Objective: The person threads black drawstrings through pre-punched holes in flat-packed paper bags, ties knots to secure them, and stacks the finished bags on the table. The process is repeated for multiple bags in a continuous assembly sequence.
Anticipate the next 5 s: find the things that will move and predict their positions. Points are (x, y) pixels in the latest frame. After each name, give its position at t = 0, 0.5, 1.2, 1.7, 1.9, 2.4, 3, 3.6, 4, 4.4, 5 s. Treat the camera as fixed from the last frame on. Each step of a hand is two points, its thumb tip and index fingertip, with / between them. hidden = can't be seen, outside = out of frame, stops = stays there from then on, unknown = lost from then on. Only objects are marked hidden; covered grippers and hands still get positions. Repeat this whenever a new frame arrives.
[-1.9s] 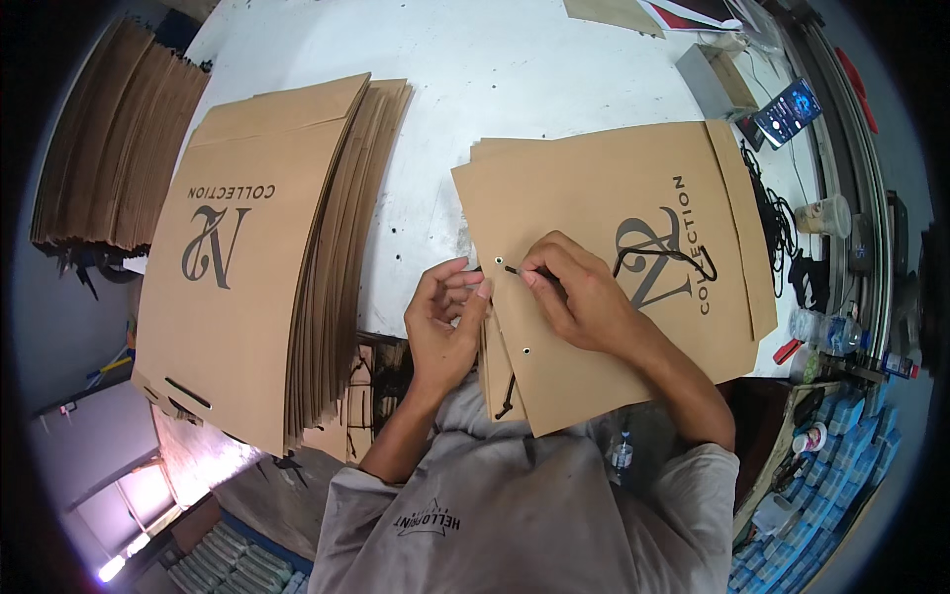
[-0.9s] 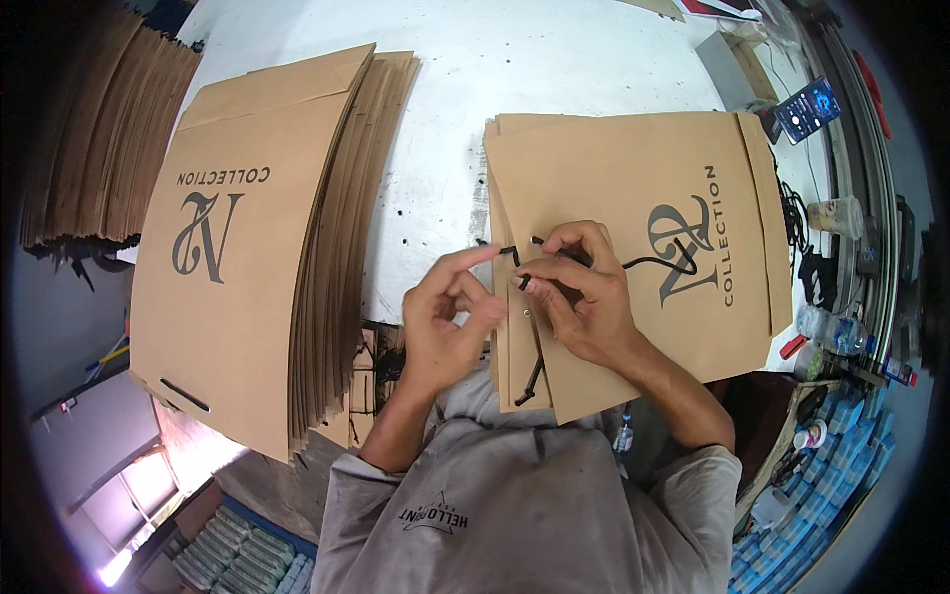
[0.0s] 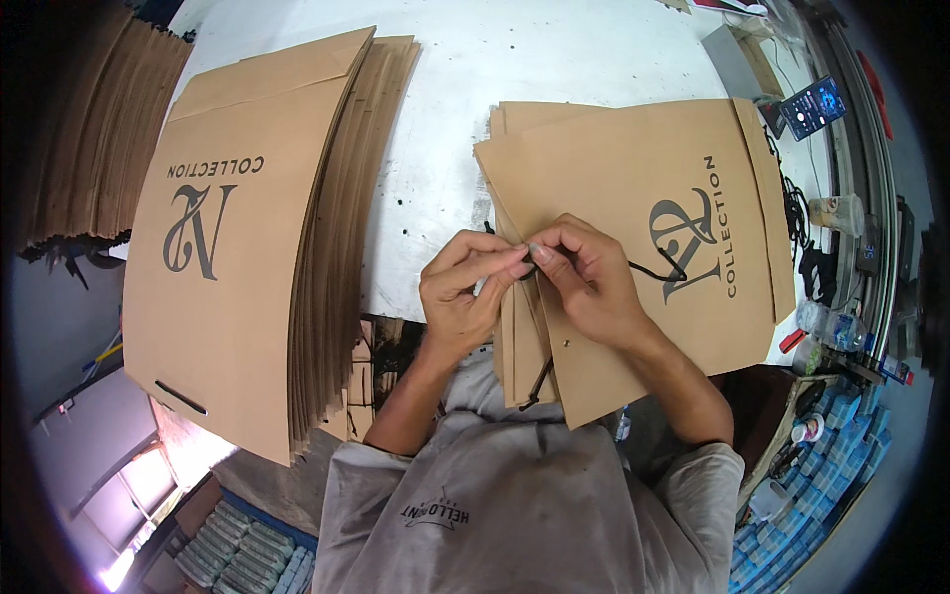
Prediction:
brown paper bag: (641, 249) (644, 246) (628, 250) (638, 237) (638, 234) (658, 231) (658, 231) (658, 231) (651, 228) (621, 241) (183, 230)
black drawstring: (616, 260) (588, 228) (588, 257) (587, 226) (582, 229) (562, 255) (562, 238) (544, 232) (538, 225) (482, 257) (167, 456)
left hand: (515, 264)/(522, 248) (433, 309)/(438, 304) (542, 336)/(520, 289) (514, 301)/(517, 251) (525, 319)/(522, 255) (406, 279)/(378, 249) (530, 306)/(507, 259) (540, 300)/(547, 284) (494, 368)/(480, 363) (476, 265)/(471, 252) (164, 460)/(166, 449)
right hand: (536, 252)/(528, 250) (517, 272)/(511, 256) (669, 275)/(675, 277) (568, 318)/(574, 310) (558, 320)/(562, 312) (607, 292)/(625, 267) (556, 304)/(559, 289) (557, 293)/(551, 284) (535, 305)/(529, 294) (632, 301)/(657, 244) (781, 239)/(785, 242)

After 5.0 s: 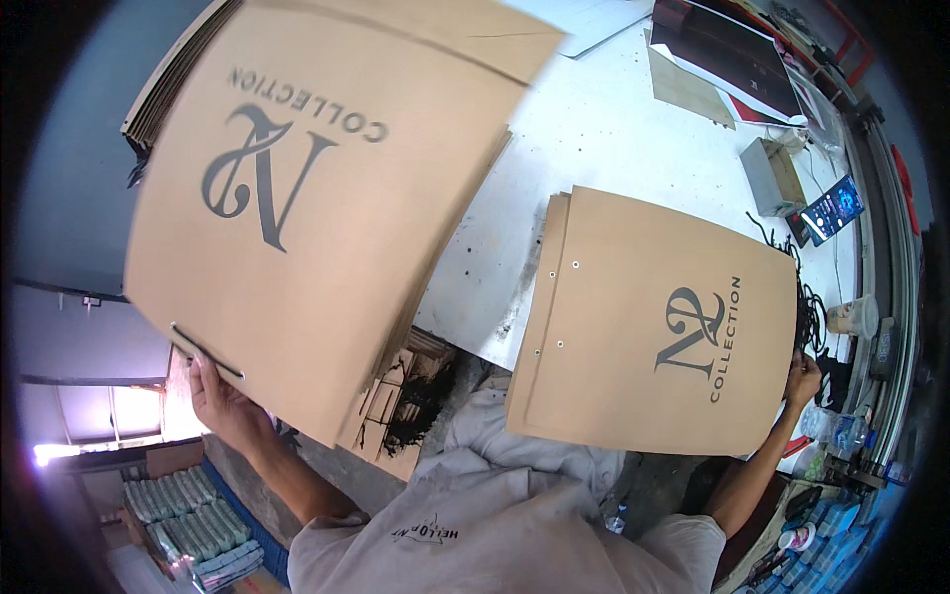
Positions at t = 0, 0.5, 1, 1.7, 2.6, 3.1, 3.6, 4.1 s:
brown paper bag: (312, 200) (320, 230) stops
brown paper bag: (661, 324) (661, 324) (657, 329) (668, 334) (670, 342) stops
black drawstring: (208, 352) (242, 326) stops
black drawstring: hidden (783, 323) (689, 326) (675, 319) (671, 322) (672, 327) (670, 325) (677, 334)
left hand: (201, 357)/(207, 350) (198, 372)/(200, 378) (572, 285)/(551, 257) (565, 274)/(571, 250) (568, 287)/(576, 272) stops
right hand: (799, 349)/(803, 354) (766, 348)/(766, 339) (599, 334)/(606, 324) (595, 275)/(599, 270) (591, 280)/(597, 283) (589, 288)/(594, 287) stops

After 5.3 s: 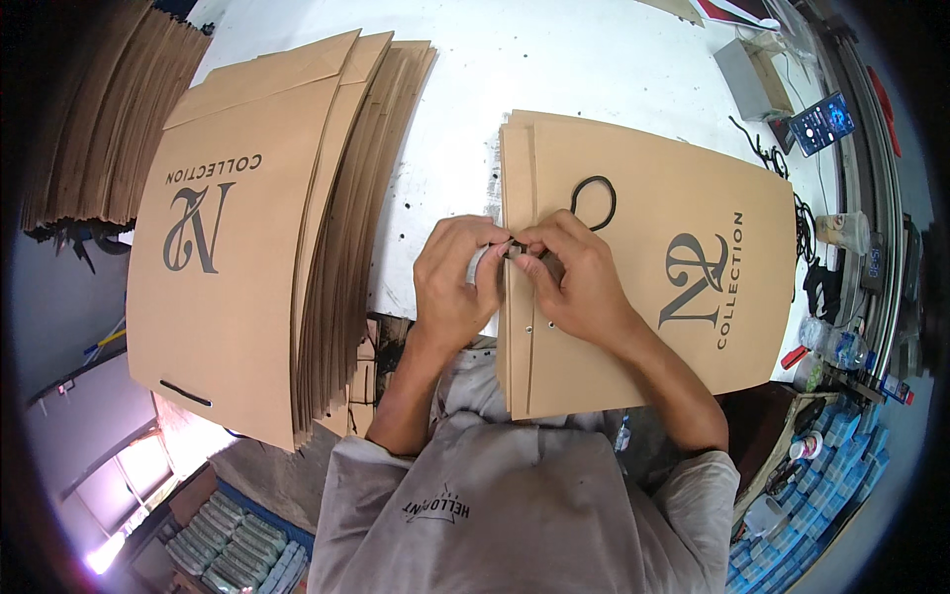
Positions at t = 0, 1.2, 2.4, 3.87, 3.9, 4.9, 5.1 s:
brown paper bag: (653, 267) (651, 265) (651, 265) (671, 276) (668, 278) (830, 238) (686, 212)
black drawstring: (594, 181) (575, 173) (595, 244) (576, 257) (574, 253) hidden hidden
black drawstring: hidden hidden hidden hidden hidden (815, 275) (843, 282)
left hand: (496, 238)/(496, 223) (499, 288)/(481, 258) (473, 306)/(473, 269) (522, 359)/(524, 365) (514, 377)/(515, 385) (94, 180)/(137, 65) (362, 22)/(400, 24)
right hand: (531, 253)/(528, 244) (587, 261)/(575, 244) (576, 323)/(588, 294) (554, 331)/(550, 323) (549, 336)/(545, 327) (833, 277)/(830, 275) (864, 274)/(861, 268)

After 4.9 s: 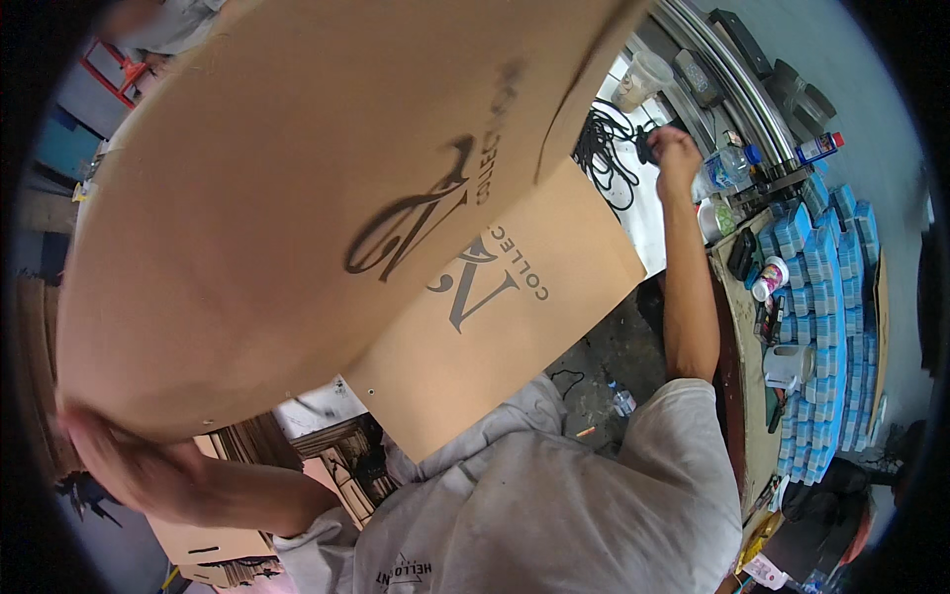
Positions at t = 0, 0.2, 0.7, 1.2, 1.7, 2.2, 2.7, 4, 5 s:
brown paper bag: (319, 200) (383, 234) (424, 286) (417, 294) (413, 291) (425, 286) (410, 293) (403, 288) (400, 289)
black drawstring: (643, 143) (623, 128) (504, 269) (418, 297) (398, 303) (426, 294) (396, 306) (336, 280) (327, 286)
left hand: (85, 418)/(74, 367) (152, 276)/(173, 257) (291, 349)/(263, 342) (338, 360)/(311, 337) (326, 354)/(317, 333) (340, 343)/(327, 325) (324, 379)/(319, 354) (330, 348)/(323, 339) (311, 382)/(274, 378)
right hand: (659, 128)/(657, 128) (635, 98)/(630, 97) (441, 320)/(419, 305) (335, 326)/(322, 320) (328, 335)/(323, 331) (346, 324)/(340, 322) (343, 354)/(335, 347) (340, 341)/(338, 343) (351, 331)/(345, 328)

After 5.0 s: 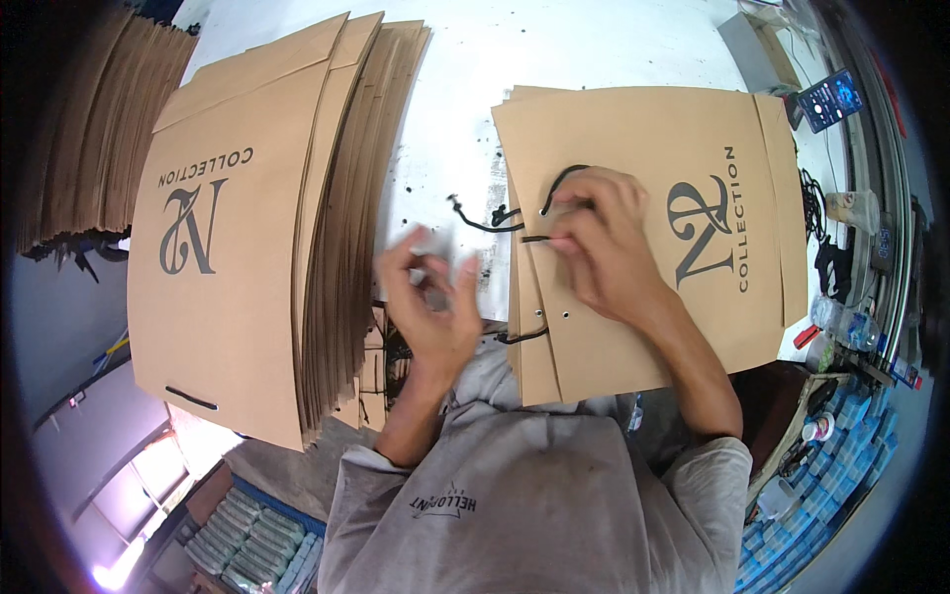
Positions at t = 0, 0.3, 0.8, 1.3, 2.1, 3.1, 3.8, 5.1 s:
brown paper bag: (653, 238) (649, 230) (651, 231) (650, 227) (660, 221) (655, 229) (653, 250) (285, 207)
black drawstring: (567, 171) (591, 208) (589, 208) (565, 224) (562, 230) (547, 214) (518, 266) (176, 377)
left hand: (465, 257)/(419, 228) (541, 289)/(513, 246) (530, 303)/(529, 243) (461, 272)/(453, 244) (550, 300)/(557, 268) (511, 295)/(517, 300) (547, 410)/(566, 383) (323, 502)/(240, 458)
right hand: (560, 235)/(559, 229) (606, 315)/(602, 303) (571, 303)/(569, 295) (586, 290)/(604, 267) (532, 400)/(518, 399) (544, 290)/(536, 288) (821, 265)/(821, 257) (825, 229)/(822, 230)

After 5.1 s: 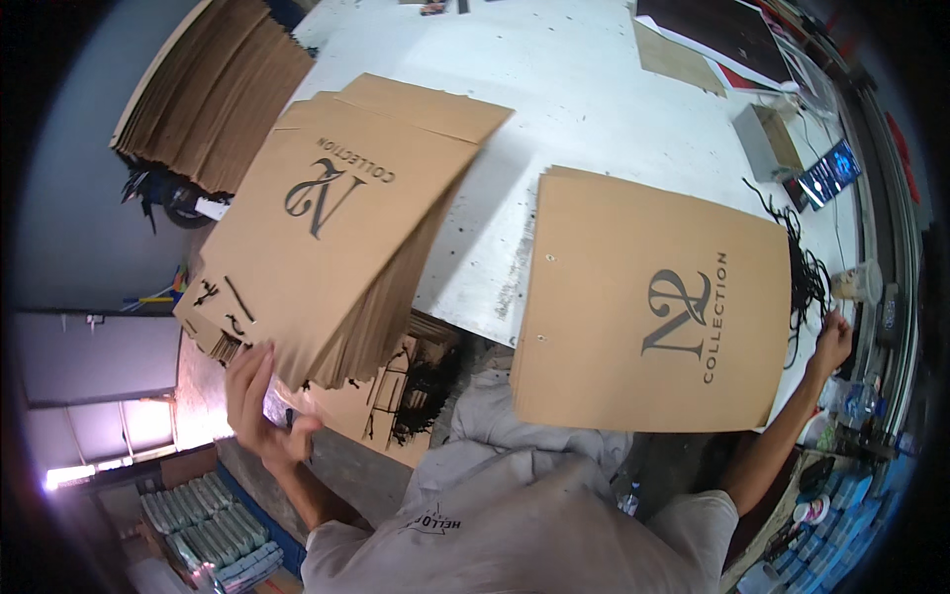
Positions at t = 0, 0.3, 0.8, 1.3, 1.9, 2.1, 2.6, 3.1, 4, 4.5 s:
brown paper bag: (653, 301) (653, 301) (653, 301) (653, 301) (665, 309) (649, 312) (657, 334) (653, 335) (677, 332) (674, 334)
black drawstring: (825, 309) (702, 304) (541, 342) (590, 334) (655, 321) (677, 316) (610, 316) (684, 272) (653, 281) (649, 282)
left hand: (323, 408)/(275, 356) (523, 305)/(509, 274) (513, 276)/(506, 241) (500, 231)/(488, 214) (501, 243)/(494, 223) (526, 282)/(519, 251) (564, 314)/(559, 274) (563, 312)/(559, 271) (556, 304)/(565, 275) (561, 293)/(570, 276)
right hand: (835, 310)/(832, 313) (695, 308)/(702, 302) (555, 352)/(554, 338) (540, 306)/(554, 296) (648, 287)/(663, 270) (659, 304)/(659, 298) (634, 293)/(638, 282) (695, 329)/(700, 312) (589, 291)/(595, 287) (585, 295)/(591, 292)

